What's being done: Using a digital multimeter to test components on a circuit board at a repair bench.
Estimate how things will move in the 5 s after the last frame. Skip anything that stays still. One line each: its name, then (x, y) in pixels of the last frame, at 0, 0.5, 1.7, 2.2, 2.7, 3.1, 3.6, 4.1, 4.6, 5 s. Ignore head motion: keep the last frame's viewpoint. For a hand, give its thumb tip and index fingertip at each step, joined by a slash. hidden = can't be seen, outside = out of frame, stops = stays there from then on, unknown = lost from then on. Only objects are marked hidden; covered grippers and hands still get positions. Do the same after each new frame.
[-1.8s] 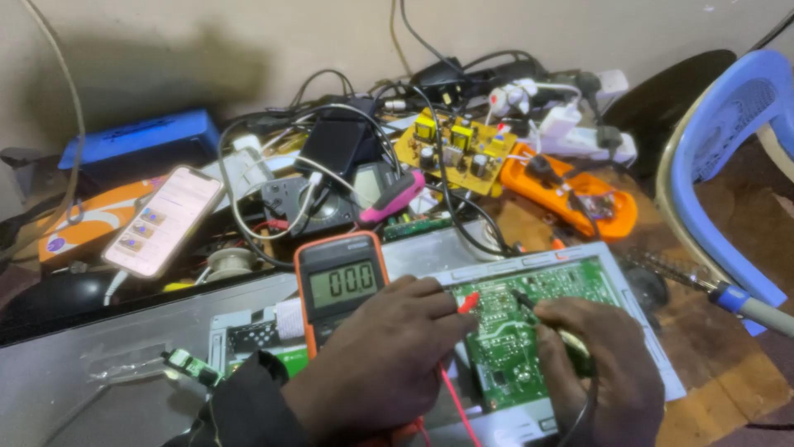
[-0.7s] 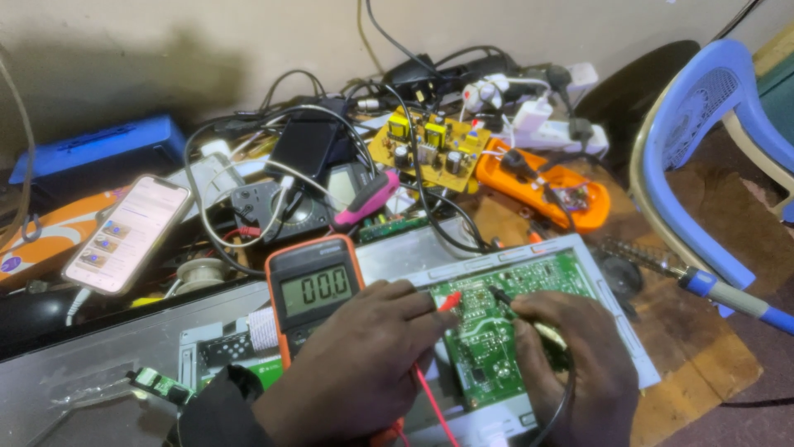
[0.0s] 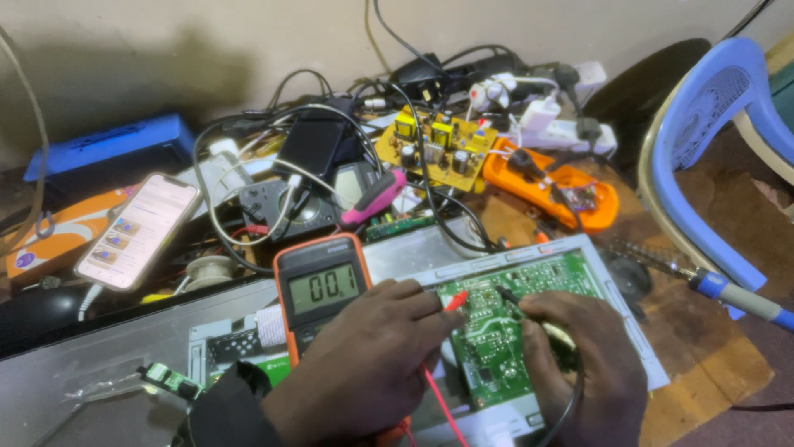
black multimeter probe: (530, 312) (529, 313) (537, 314) (530, 315) (528, 315) (519, 317) (518, 319) (516, 319) stops
left hand: (429, 352)/(470, 321) (429, 354)/(469, 323) (425, 358)/(469, 326) (411, 365)/(453, 325) (411, 359)/(439, 342) (416, 351)/(443, 335) (413, 351)/(448, 328) (414, 351)/(433, 344) (413, 354)/(446, 331) (410, 357)/(435, 345)
right hand: (529, 324)/(523, 308) (527, 323)/(522, 307) (539, 323)/(531, 303) (532, 324)/(525, 308) (528, 325)/(523, 308) (518, 329)/(515, 309) (514, 329)/(512, 312) (515, 329)/(512, 309) (515, 329)/(513, 309) (510, 334)/(506, 312)

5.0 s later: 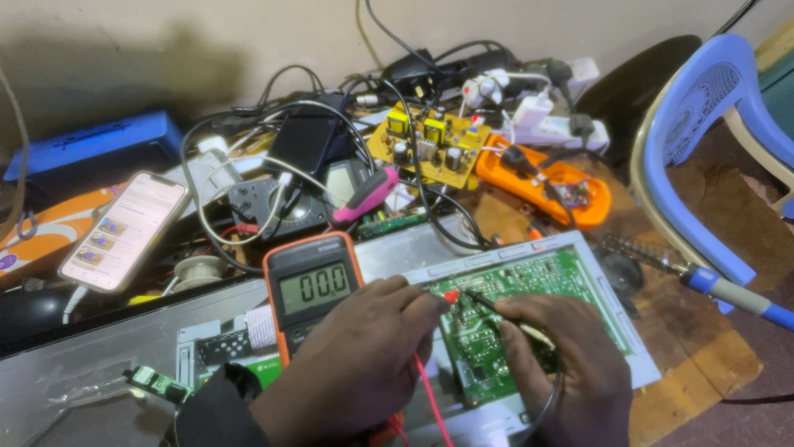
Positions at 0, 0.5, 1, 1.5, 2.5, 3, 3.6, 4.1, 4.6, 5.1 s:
black multimeter probe: (504, 314) (504, 314) (529, 308) (527, 311) (524, 309) (524, 309) (524, 309) (517, 310) stops
left hand: (403, 354)/(428, 342) (403, 350)/(429, 339) (405, 352)/(424, 345) (406, 350)/(423, 345) (407, 351)/(424, 343) (407, 350)/(440, 325) stops
right hand: (503, 330)/(499, 308) (504, 330)/(503, 307) (533, 318)/(522, 303) (526, 320)/(518, 305) (530, 318)/(521, 305) (529, 317)/(518, 304) (526, 320)/(516, 305) (520, 322)/(513, 305) stops

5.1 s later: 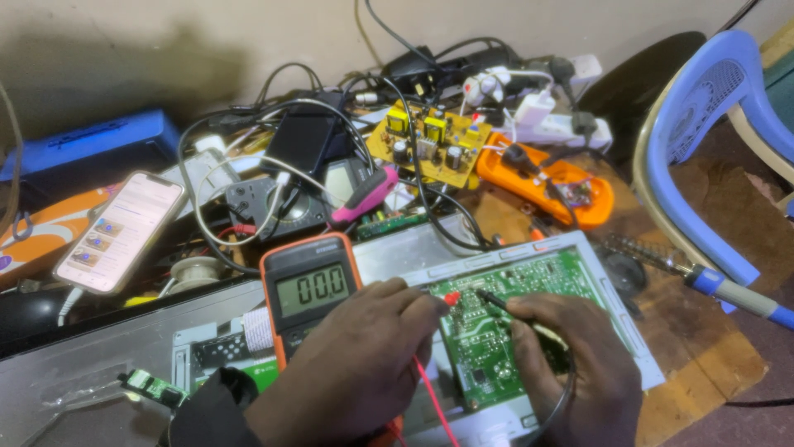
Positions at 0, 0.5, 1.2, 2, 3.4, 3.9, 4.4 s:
red multimeter probe: (449, 300) (448, 300) (449, 299) (424, 367) (445, 372) stops
black multimeter probe: (516, 313) (511, 315) (512, 316) (558, 402) (532, 393) stops
left hand: (408, 353)/(440, 326) (410, 349)/(435, 333) (403, 356)/(418, 351) (412, 385)/(435, 376) (438, 410)/(445, 386) (435, 404)/(445, 387) (431, 402)/(442, 389)
right hand: (518, 325)/(512, 308) (509, 327)/(506, 310) (511, 327)/(507, 310) (547, 415)/(544, 397) (534, 396)/(523, 395) stops

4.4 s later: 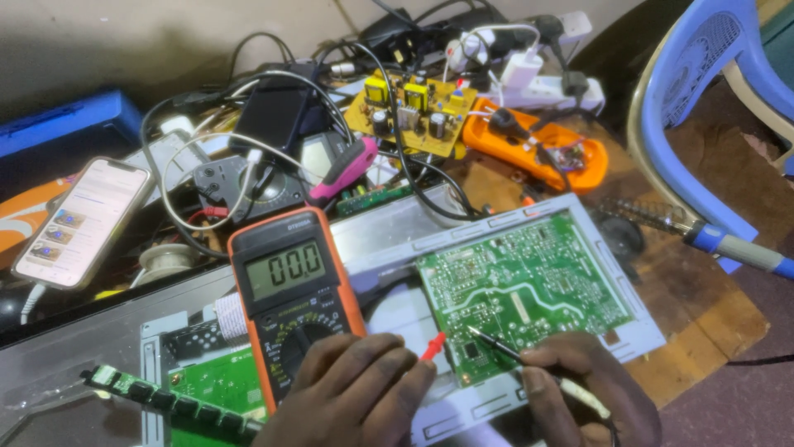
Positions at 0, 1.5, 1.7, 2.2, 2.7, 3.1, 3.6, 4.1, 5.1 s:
left hand: (416, 381)/(429, 367) (422, 384)/(431, 368) (419, 383)/(431, 368) (424, 384)/(431, 368) (420, 385)/(431, 368) (418, 387)/(432, 369) (415, 386)/(430, 365) (417, 384)/(427, 363) (428, 400)/(430, 366)
right hand: (532, 369)/(520, 365) (519, 373)/(505, 366) (517, 376)/(507, 365) (516, 376)/(508, 365) (520, 367)/(508, 362) stops

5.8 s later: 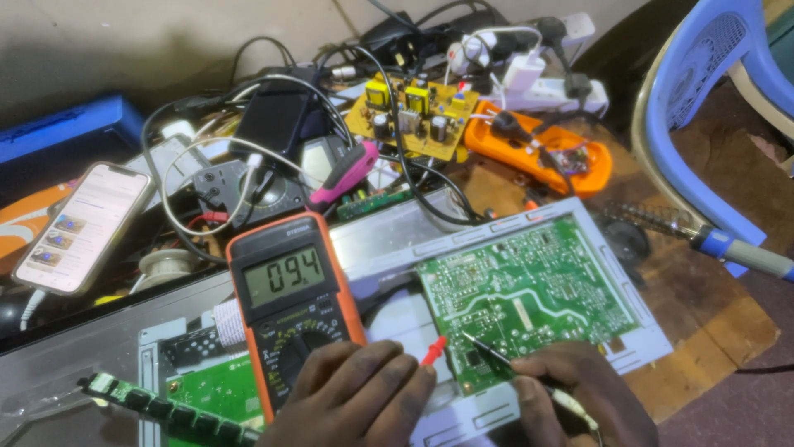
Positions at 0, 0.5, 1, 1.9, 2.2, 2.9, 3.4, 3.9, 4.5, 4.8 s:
red multimeter probe: (432, 355) (431, 355) (432, 356) (477, 319) (485, 322) (483, 325) (483, 326) (482, 328) stops
black multimeter probe: (519, 369) (519, 367) (520, 368) (569, 356) (563, 359) (556, 360) (556, 361) (556, 363) (564, 353) (564, 353)
left hand: (427, 407)/(429, 374) (423, 400)/(430, 373) (421, 398)/(429, 372) (470, 374)/(481, 327) (464, 381)/(485, 334) (468, 381)/(482, 333) (467, 384)/(485, 335) (472, 388)/(486, 336) (466, 385)/(485, 341) (465, 383)/(485, 342)
right hand: (524, 376)/(506, 370) (527, 370)/(506, 370) (524, 376)/(505, 372) (574, 364)/(557, 357) (566, 370)/(550, 365) (564, 369)/(548, 360) (562, 372)/(543, 372) (563, 374)/(545, 371) (568, 359)/(558, 351) (568, 359)/(553, 348)

